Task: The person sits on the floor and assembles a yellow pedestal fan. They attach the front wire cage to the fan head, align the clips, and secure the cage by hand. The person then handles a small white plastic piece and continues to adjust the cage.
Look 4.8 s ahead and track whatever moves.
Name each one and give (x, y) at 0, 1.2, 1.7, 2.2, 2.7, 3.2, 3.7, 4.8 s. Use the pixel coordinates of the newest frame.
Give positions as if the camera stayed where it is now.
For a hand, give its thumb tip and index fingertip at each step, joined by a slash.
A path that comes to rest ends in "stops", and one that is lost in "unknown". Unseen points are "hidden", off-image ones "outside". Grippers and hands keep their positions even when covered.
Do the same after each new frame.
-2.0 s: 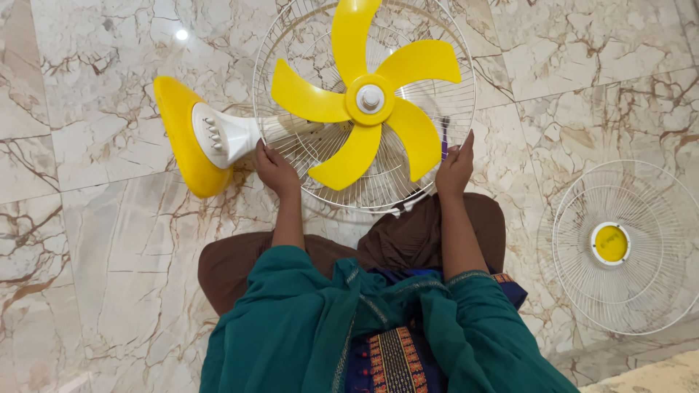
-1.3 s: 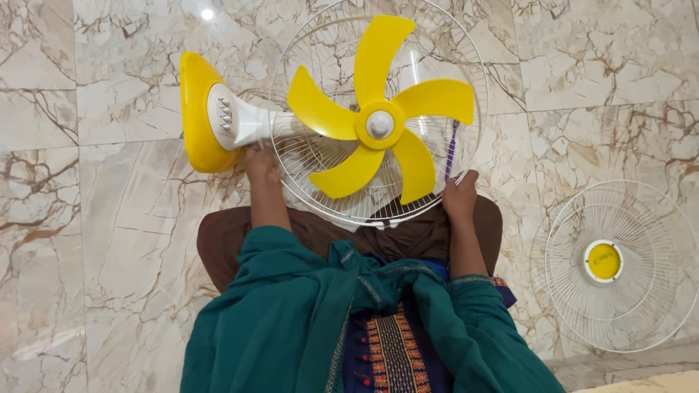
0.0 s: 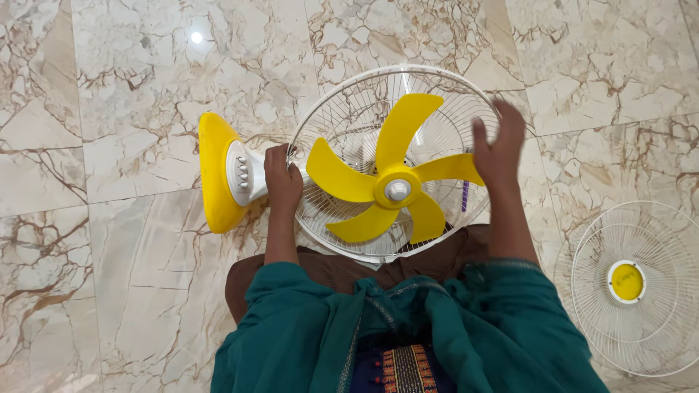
white plastic fan guard ring: (398, 162) (395, 161) (395, 160) (397, 160) (396, 161) (400, 167) (400, 168) (395, 136)
left hand: (292, 166)/(290, 147) (290, 155)/(287, 146) (291, 156)/(289, 145) (293, 157)/(291, 146) (293, 163)/(290, 150) (294, 167)/(291, 158) (298, 182)/(292, 176) (310, 179)/(309, 177)
right hand: (475, 123)/(492, 105) (435, 74)/(432, 65) (440, 76)/(435, 68) (442, 77)/(438, 69) (482, 101)/(478, 88) (496, 129)/(496, 116) (504, 183)/(499, 170) (497, 168)/(491, 160)

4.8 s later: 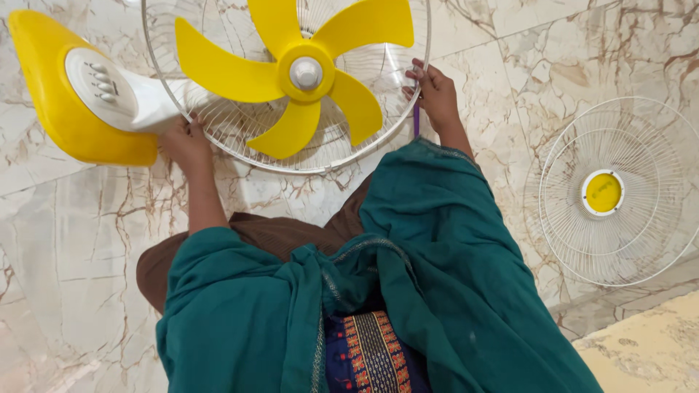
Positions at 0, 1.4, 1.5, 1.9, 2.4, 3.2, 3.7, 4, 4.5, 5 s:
left hand: (199, 122)/(198, 120) (284, 160)/(283, 157) (291, 161)/(291, 158) (303, 162)/(300, 158) (296, 159)/(292, 158) (294, 158)/(289, 159) (295, 158)/(291, 159) (294, 157)/(290, 157) (281, 155)/(281, 155) (250, 161)/(239, 156)
right hand: (420, 73)/(414, 63) (379, 124)/(379, 126) (372, 130)/(374, 131) (349, 149)/(349, 146) (359, 140)/(357, 137) (360, 135)/(362, 135) (359, 135)/(361, 136) (359, 134)/(362, 135) (361, 134)/(367, 133) (371, 128)/(381, 120)

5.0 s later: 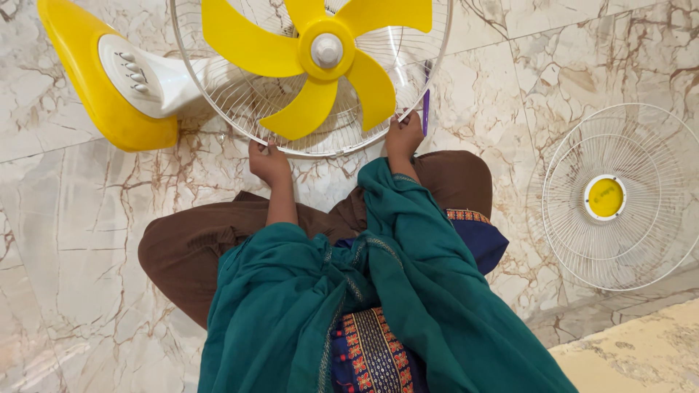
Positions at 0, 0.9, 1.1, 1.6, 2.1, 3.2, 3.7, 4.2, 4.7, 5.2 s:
white plastic fan guard ring: (311, 31) (312, 18) (310, 15) (312, 13) (323, 29) (320, 23) (320, 25) (325, 34) (328, 45) (335, 24)
left hand: (272, 141)/(261, 135) (204, 106)/(201, 94) (193, 90)/(189, 81) (186, 74)/(183, 68) (198, 98)/(195, 92) (177, 20)/(183, 21) outside (168, 4)/outside outside outside
right hand: (394, 117)/(404, 109) (435, 66)/(440, 50) (440, 49)/(444, 31) (443, 40)/(445, 23) (455, 54)/(458, 37) (453, 0)/outside outside/(450, 8) outside/(448, 14) outside/(452, 7) outside

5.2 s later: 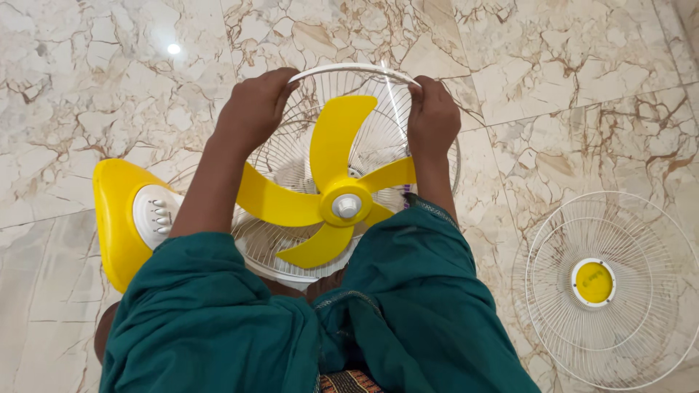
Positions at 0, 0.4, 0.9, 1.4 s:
left hand: (296, 87)/(298, 75) (287, 92)/(292, 81) (276, 94)/(274, 86) (278, 88)/(275, 88)

